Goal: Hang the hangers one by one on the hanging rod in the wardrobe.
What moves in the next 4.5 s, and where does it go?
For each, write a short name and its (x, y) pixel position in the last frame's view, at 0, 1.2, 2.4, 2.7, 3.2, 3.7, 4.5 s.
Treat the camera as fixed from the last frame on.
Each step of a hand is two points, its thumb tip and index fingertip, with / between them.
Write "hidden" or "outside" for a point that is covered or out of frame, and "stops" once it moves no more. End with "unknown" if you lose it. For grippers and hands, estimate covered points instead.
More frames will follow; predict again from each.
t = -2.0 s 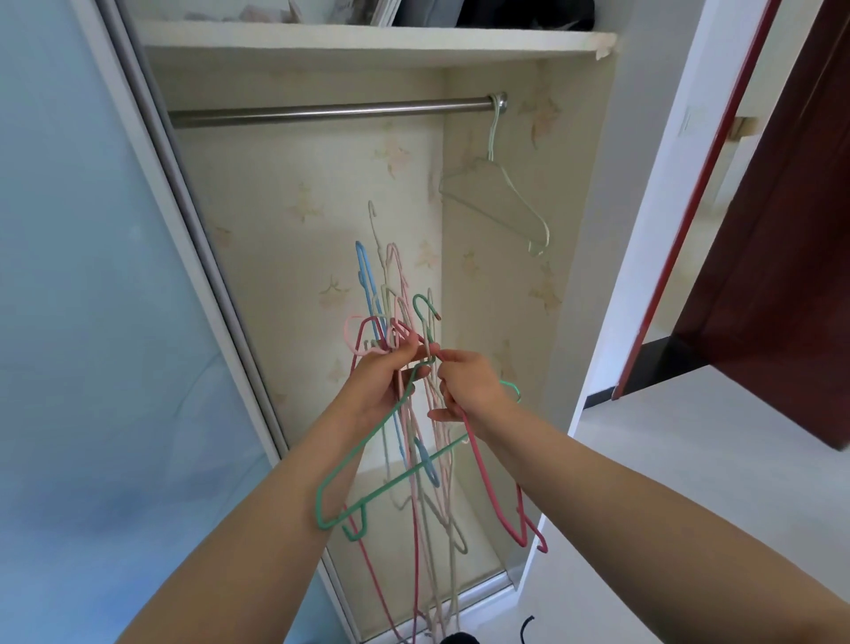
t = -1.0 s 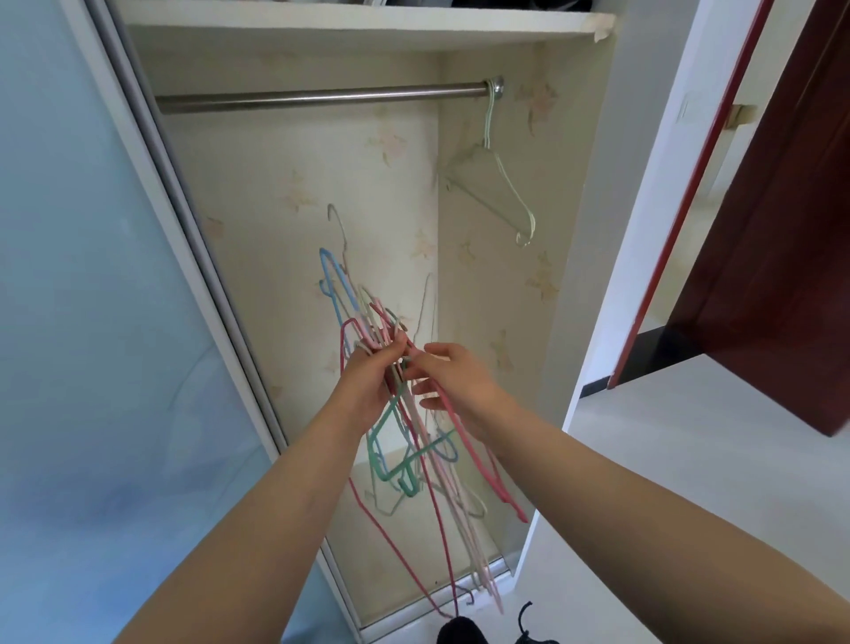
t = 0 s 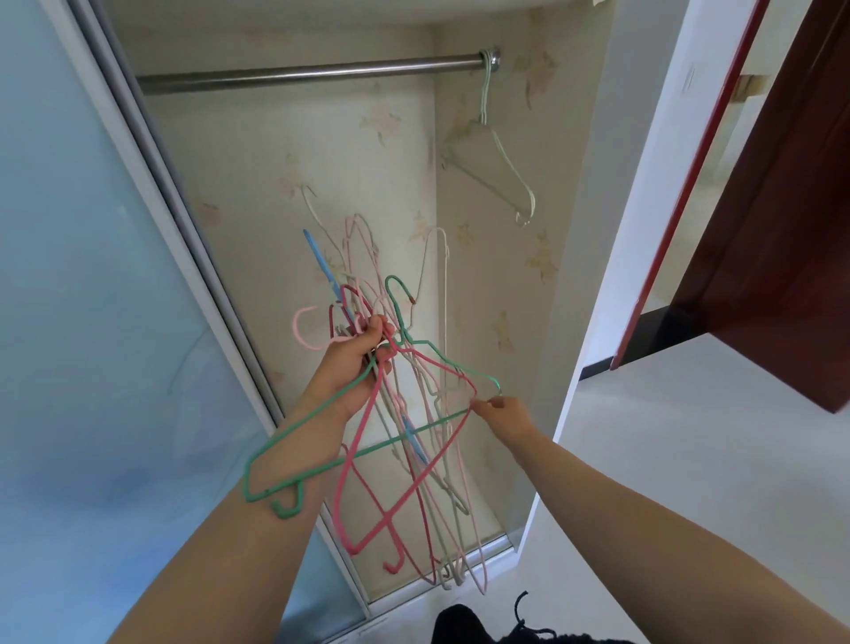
bunch of colorful hangers: (396, 396) (395, 407) (395, 422) (397, 426) (394, 433) (378, 425) (372, 421)
red hanger: (398, 432) (377, 421) (412, 461) (425, 477) (423, 451) (394, 446) (349, 436)
dark green hanger: (372, 414) (375, 414) (383, 442) (391, 446) (399, 440) (385, 430) (372, 421)
left hand: (382, 320)/(390, 328) (374, 331)/(379, 335) (385, 350)/(394, 353) (401, 356)/(411, 362) (380, 360)/(390, 367) (361, 351)/(375, 360) (354, 340)/(362, 347)
right hand: (470, 400)/(479, 412) (498, 409)/(492, 426) (488, 418)/(491, 414) (498, 421)/(497, 409) (512, 396)/(511, 387) (517, 379)/(514, 374) (517, 358)/(502, 378)

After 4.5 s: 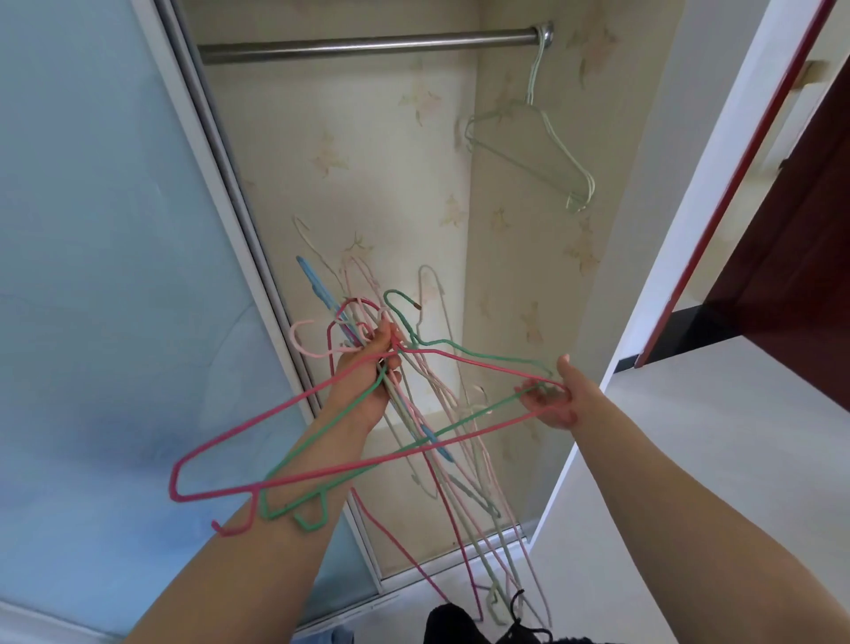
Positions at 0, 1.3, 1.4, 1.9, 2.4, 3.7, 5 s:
bunch of colorful hangers: (405, 405) (397, 357) (400, 355) (403, 347) (413, 313) (413, 357) (399, 335)
red hanger: (379, 418) (472, 336) (480, 323) (484, 223) (505, 125) (535, 141) (535, 141)
dark green hanger: (405, 405) (414, 363) (413, 364) (415, 342) (423, 309) (436, 354) (444, 271)
left hand: (390, 323)/(399, 330) (385, 289)/(389, 294) (389, 289)/(385, 291) (391, 284)/(392, 286) (408, 256)/(398, 251) (420, 303)/(418, 297) (402, 300)/(400, 301)
right hand: (551, 350)/(535, 370) (609, 343)/(614, 367) (626, 320)/(629, 347) (598, 258)/(583, 285) (557, 160)/(556, 166) (416, 353)/(422, 363) (484, 293)/(471, 277)

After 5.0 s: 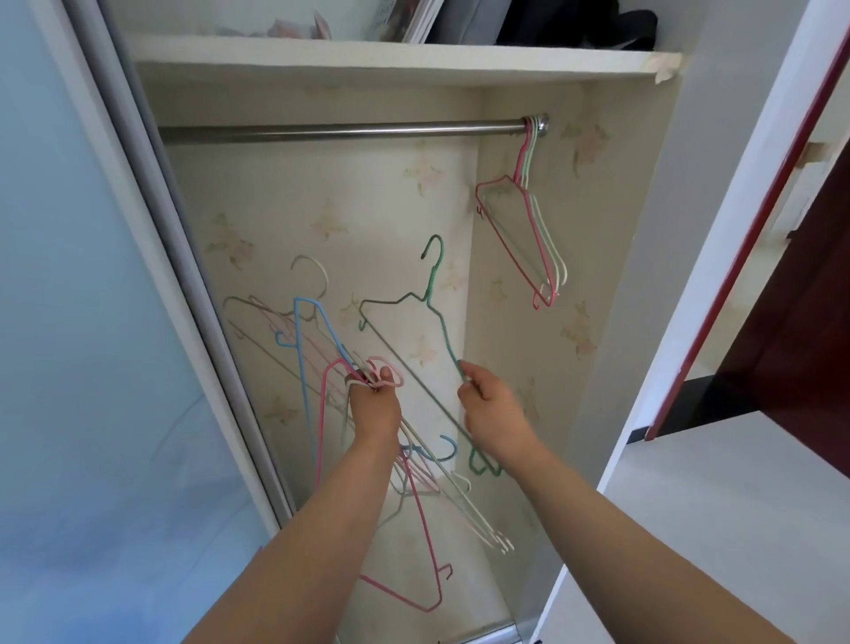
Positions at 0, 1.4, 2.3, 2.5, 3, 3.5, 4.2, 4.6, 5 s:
bunch of colorful hangers: (379, 418) (415, 404) (412, 443) (409, 447) (406, 468) (390, 496) (381, 516) (358, 524) (378, 524)
dark green hanger: (428, 356) (521, 230) stops
cream white hanger: hidden hidden (469, 414) (464, 430) (453, 454) (494, 455) (503, 448) (484, 429) (437, 491)
left hand: (384, 380)/(383, 379) (416, 325)/(414, 325) (403, 368)/(407, 367) (404, 370)/(413, 366) (417, 389)/(424, 391) (404, 413)/(420, 412) (394, 437)/(414, 445) (377, 437)/(393, 443) (405, 429)/(410, 445)
right hand: (469, 383)/(457, 363) (437, 434)/(460, 409) (467, 464)/(491, 448) (488, 444)/(506, 434) (444, 438)/(451, 450) (494, 414)/(483, 430) (507, 404)/(500, 422) (458, 411)/(451, 439) (450, 485)/(448, 484)

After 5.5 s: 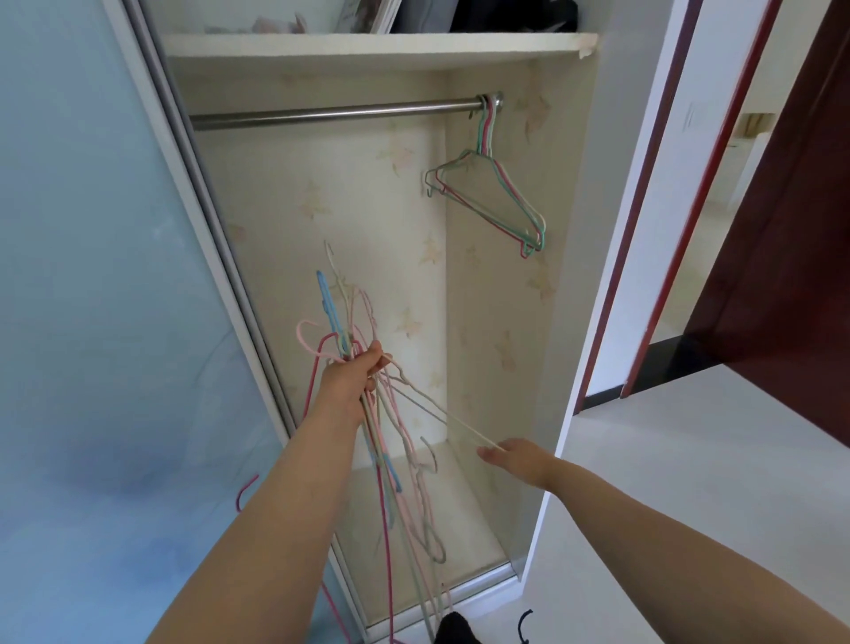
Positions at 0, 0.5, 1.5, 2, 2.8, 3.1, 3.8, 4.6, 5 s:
bunch of colorful hangers: (376, 412) (416, 400) (402, 305) (399, 339) (394, 365) (394, 363) (382, 378) (383, 389) (390, 394)
cream white hanger: (445, 416) (493, 278) (481, 199) stops
light pink hanger: hidden hidden hidden (462, 367) (462, 380) (473, 408) (458, 392) (479, 366) (467, 362)
pale green hanger: hidden hidden hidden (457, 384) (458, 385) (466, 413) (452, 402) (448, 418) (434, 443)
left hand: (381, 344)/(380, 355) (397, 333)/(396, 335) (362, 235)/(374, 252) (365, 259)/(368, 280) (372, 291)/(380, 307) (392, 308)/(399, 312) (380, 318)/(377, 316) (358, 312)/(361, 326) (380, 317)/(379, 337)
right hand: (476, 446)/(493, 463) (512, 301)/(503, 338) (505, 193)/(510, 232) (449, 376)/(460, 386) (496, 358)/(494, 357) (480, 382)/(466, 411) (487, 379)/(476, 374) (531, 319)/(513, 348) (516, 310)/(498, 338)

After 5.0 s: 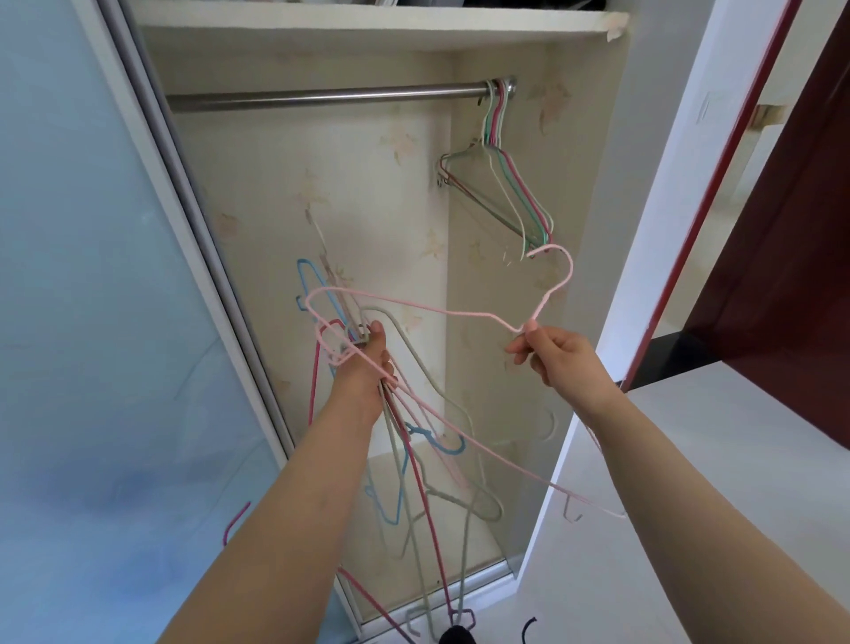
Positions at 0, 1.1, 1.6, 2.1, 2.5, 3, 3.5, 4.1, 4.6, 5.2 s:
bunch of colorful hangers: (392, 405) (414, 388) (410, 363) (411, 338) (404, 359) (409, 383) (403, 401) (397, 414) (398, 424) (421, 422)
light pink hanger: (478, 378) (440, 319) (429, 228) (468, 193) (485, 196) stops
pale green hanger: (438, 458) (483, 453) (471, 403) (486, 388) (478, 403) (488, 439) (488, 447) (480, 454) (488, 411) (476, 397)
left hand: (381, 321)/(381, 343) (399, 325)/(406, 327) (386, 302)/(382, 295) (389, 282)/(389, 280) (364, 290)/(373, 301) (377, 313)/(376, 329) (367, 320)/(393, 331) (383, 327)/(412, 347) (366, 323)/(385, 355) (425, 359)/(421, 355)
right hand: (530, 319)/(510, 349) (472, 299)/(458, 319) (529, 261)/(522, 283) (519, 211)/(513, 206) (537, 264)/(566, 250) (492, 409)/(488, 406) (519, 409)/(495, 415) (507, 393)/(496, 422) (540, 380)/(535, 408) (515, 338)/(502, 360)

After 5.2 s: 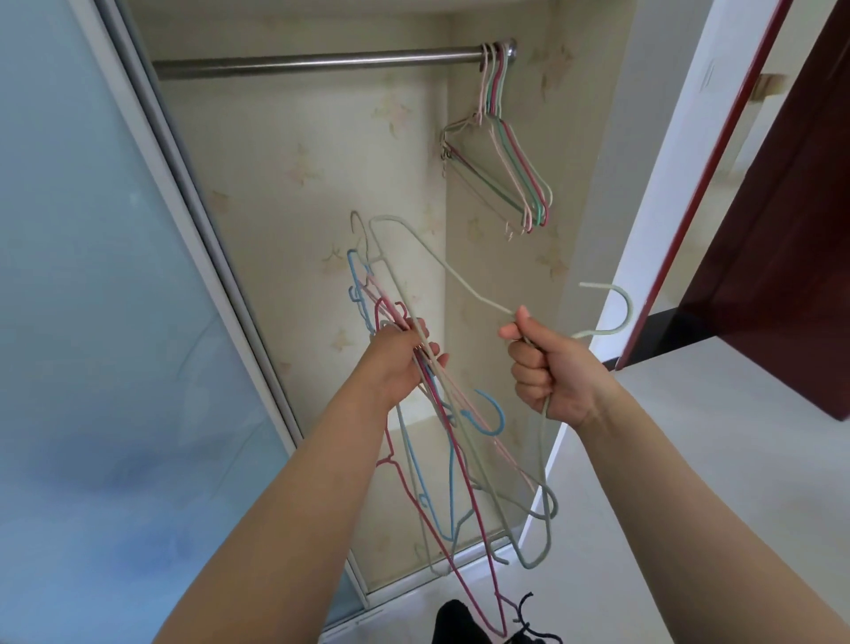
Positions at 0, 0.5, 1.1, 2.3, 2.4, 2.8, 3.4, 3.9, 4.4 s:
bunch of colorful hangers: (425, 398) (407, 402) (419, 411) (397, 366) (388, 361) (363, 350) (375, 318) (369, 297) (372, 317)
pale green hanger: (481, 372) (560, 299) (566, 250) (463, 301) (462, 288) (452, 271) (472, 189) (478, 151) (483, 165)
left hand: (428, 336)/(424, 332) (396, 329)/(392, 326) (406, 344)/(401, 338) (379, 291)/(370, 292) (370, 288)/(366, 288) (338, 283)/(339, 284) (359, 253)/(355, 248) (348, 232)/(349, 228) (348, 259)/(349, 252)
right hand: (520, 312)/(507, 334) (580, 299)/(545, 326) (608, 252)/(598, 284) (531, 339)/(505, 359) (539, 318)/(507, 347) (532, 278)/(516, 318) (500, 212)/(487, 234) (488, 156)/(484, 179) (416, 295)/(441, 293)

